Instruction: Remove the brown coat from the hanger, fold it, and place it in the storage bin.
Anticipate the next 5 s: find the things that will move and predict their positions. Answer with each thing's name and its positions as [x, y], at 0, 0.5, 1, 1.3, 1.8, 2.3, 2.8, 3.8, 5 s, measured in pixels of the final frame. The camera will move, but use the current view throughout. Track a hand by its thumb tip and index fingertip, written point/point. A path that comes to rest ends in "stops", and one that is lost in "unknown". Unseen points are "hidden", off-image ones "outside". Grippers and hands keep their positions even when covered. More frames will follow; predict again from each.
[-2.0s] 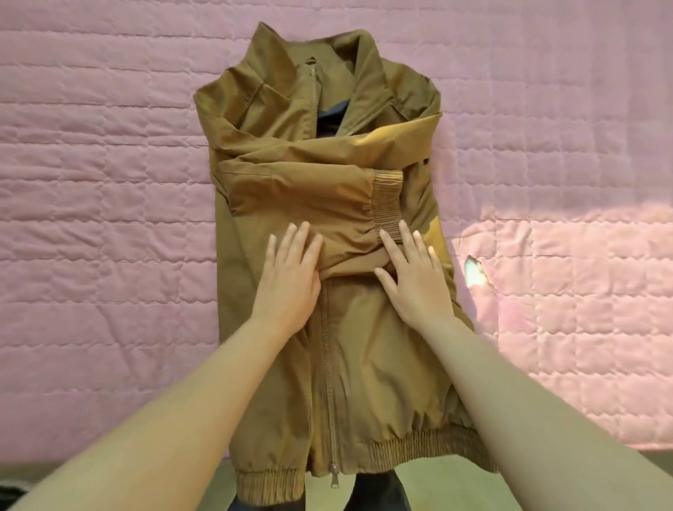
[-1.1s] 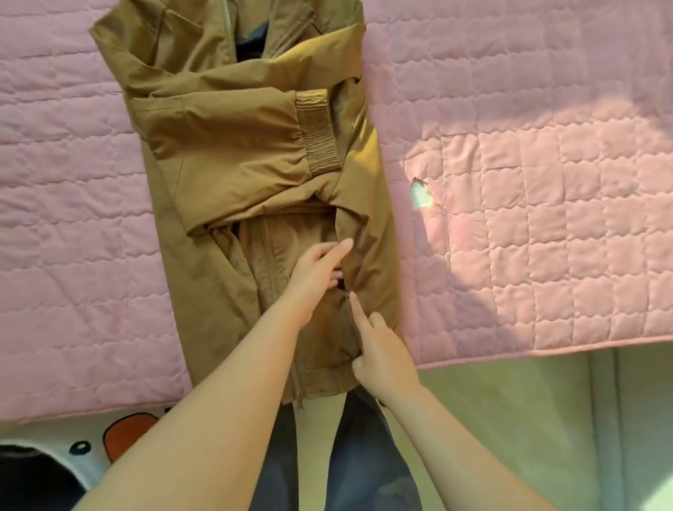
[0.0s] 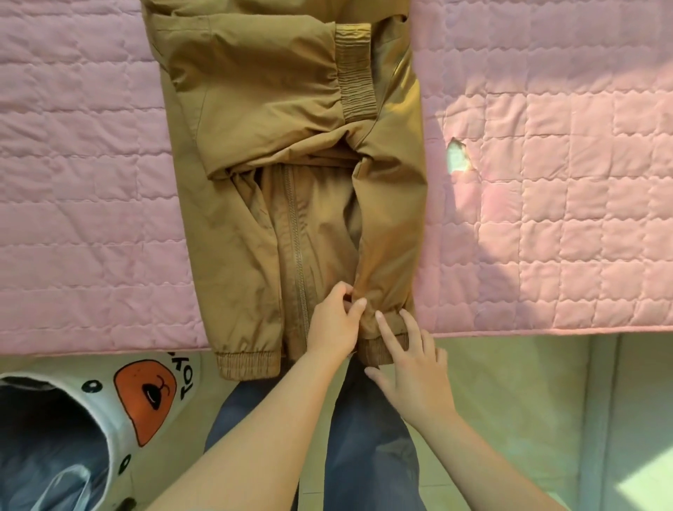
brown coat: [294, 163] [292, 172] [297, 166] [299, 169] [291, 151] [276, 74] [291, 126] [289, 122] [287, 103]
left hand: [363, 296]/[359, 293] [237, 269]/[237, 235] [245, 320]/[265, 289] [194, 308]/[240, 262] [200, 258]/[217, 240] [176, 176]/[189, 186] [173, 231]/[184, 254] [163, 227]/[205, 183] [147, 76]/[151, 98]
right hand: [369, 367]/[380, 315] [392, 209]/[392, 165] [384, 313]/[368, 275] [417, 264]/[378, 241] [384, 225]/[375, 217] [396, 147]/[403, 160] [434, 196]/[436, 224] [419, 192]/[381, 173] [396, 80]/[410, 91]

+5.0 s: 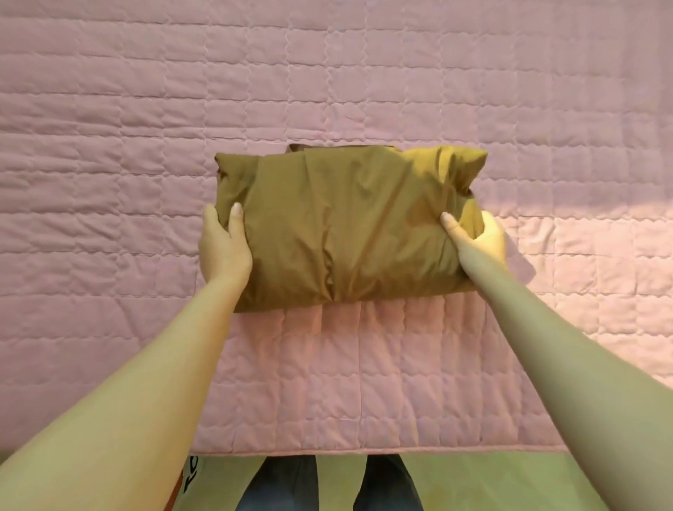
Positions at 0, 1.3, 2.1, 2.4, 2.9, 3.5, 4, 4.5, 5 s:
brown coat: [350, 227] [352, 218] [338, 256] [297, 363] outside outside outside [112, 484] [100, 491]
left hand: [232, 202]/[226, 213] [302, 225]/[285, 189] [218, 229]/[220, 251] [154, 368]/[180, 376] outside outside outside outside [112, 503]/outside
right hand: [447, 213]/[457, 219] [415, 208]/[446, 180] [437, 216]/[443, 236] [383, 297]/[397, 303] [156, 457]/[217, 427] outside [16, 494]/[64, 468] [86, 436]/[119, 404] [117, 474]/[88, 463]

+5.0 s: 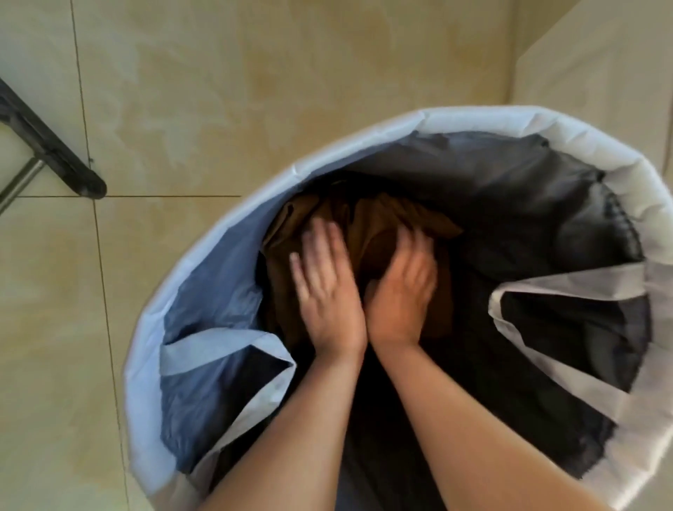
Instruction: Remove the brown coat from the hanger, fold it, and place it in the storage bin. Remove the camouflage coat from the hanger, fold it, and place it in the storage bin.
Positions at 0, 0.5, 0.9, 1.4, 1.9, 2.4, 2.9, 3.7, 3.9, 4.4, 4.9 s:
brown coat: [363, 258] [352, 263] [352, 262] [375, 336] stops
left hand: [338, 276]/[324, 228] [320, 313]/[312, 222] [313, 300]/[308, 230] [218, 320]/[238, 335] unknown
right hand: [382, 276]/[406, 227] [391, 305]/[385, 224] [407, 282]/[387, 230] unknown

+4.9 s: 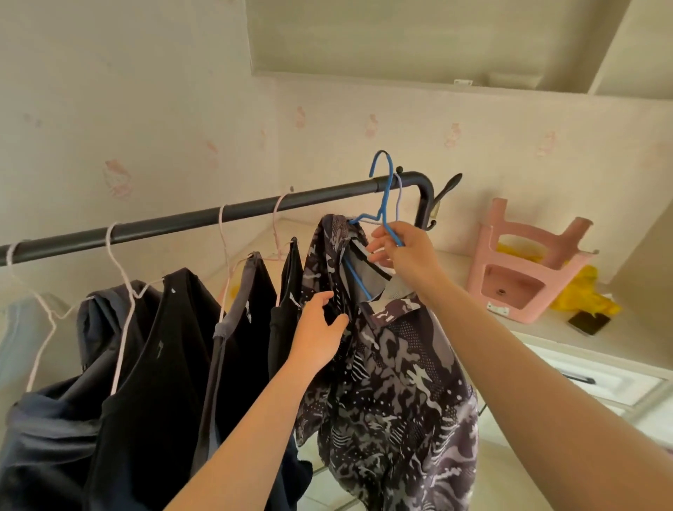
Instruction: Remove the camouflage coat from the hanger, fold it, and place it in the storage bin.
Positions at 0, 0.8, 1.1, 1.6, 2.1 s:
camouflage hooded coat: [389, 385] [426, 482] [440, 483] [430, 459] [377, 454]
blue hanger: [381, 232] [449, 367] [493, 381] [518, 386] [463, 351]
left hand: [346, 311]/[331, 287] [386, 367]/[386, 329] [390, 356]/[394, 337] [378, 349]/[386, 349] [373, 356]/[381, 368]
right hand: [392, 243]/[376, 240] [458, 337]/[482, 367] [515, 354]/[531, 379] [547, 374]/[572, 393] [491, 330]/[515, 360]

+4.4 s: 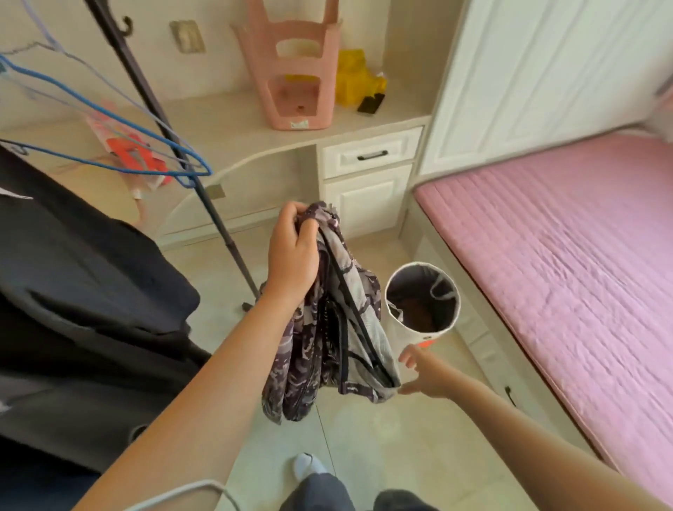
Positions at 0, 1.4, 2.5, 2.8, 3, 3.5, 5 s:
camouflage hooded coat: [321, 327] outside outside outside outside outside [655, 369]
left hand: [309, 218]/[316, 221] outside outside outside outside [595, 372]/[622, 358] [532, 337]/[544, 339]
right hand: [399, 395]/[402, 363] outside outside outside outside [636, 393]/[652, 394] [661, 510]/[663, 492]

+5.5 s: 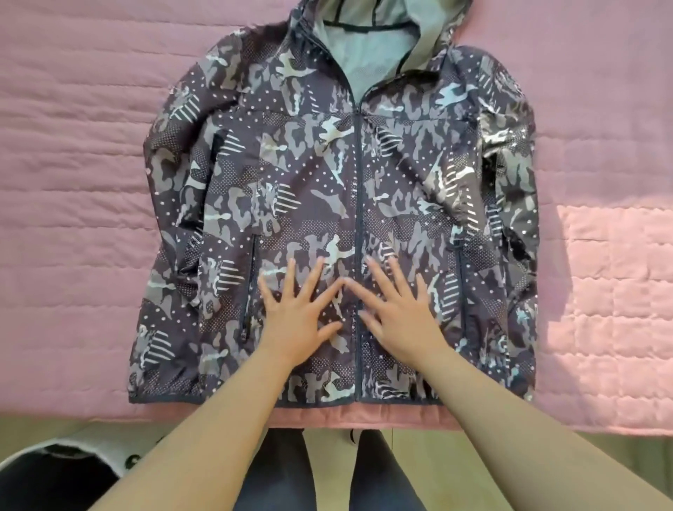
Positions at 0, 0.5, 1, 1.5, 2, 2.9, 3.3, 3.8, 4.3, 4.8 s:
camouflage hooded coat: [347, 227] [351, 234] [277, 185] [209, 141] [203, 143] [299, 195] [364, 217] [379, 230] [386, 214] [388, 215]
left hand: [343, 320]/[341, 274] [174, 285]/[135, 283] [30, 238]/[13, 265] outside outside [133, 92]/[140, 94] [257, 139]/[251, 106] [320, 180]/[289, 122] [327, 210]/[344, 174] [275, 135]/[303, 77]
right hand: [362, 307]/[353, 273] [362, 268]/[354, 244] [186, 221]/[174, 201] [62, 166]/[55, 141] [120, 118]/[140, 93] [225, 103]/[239, 106] [514, 65]/[500, 77] [534, 132]/[530, 137] [472, 158]/[495, 151] [468, 155]/[467, 162]

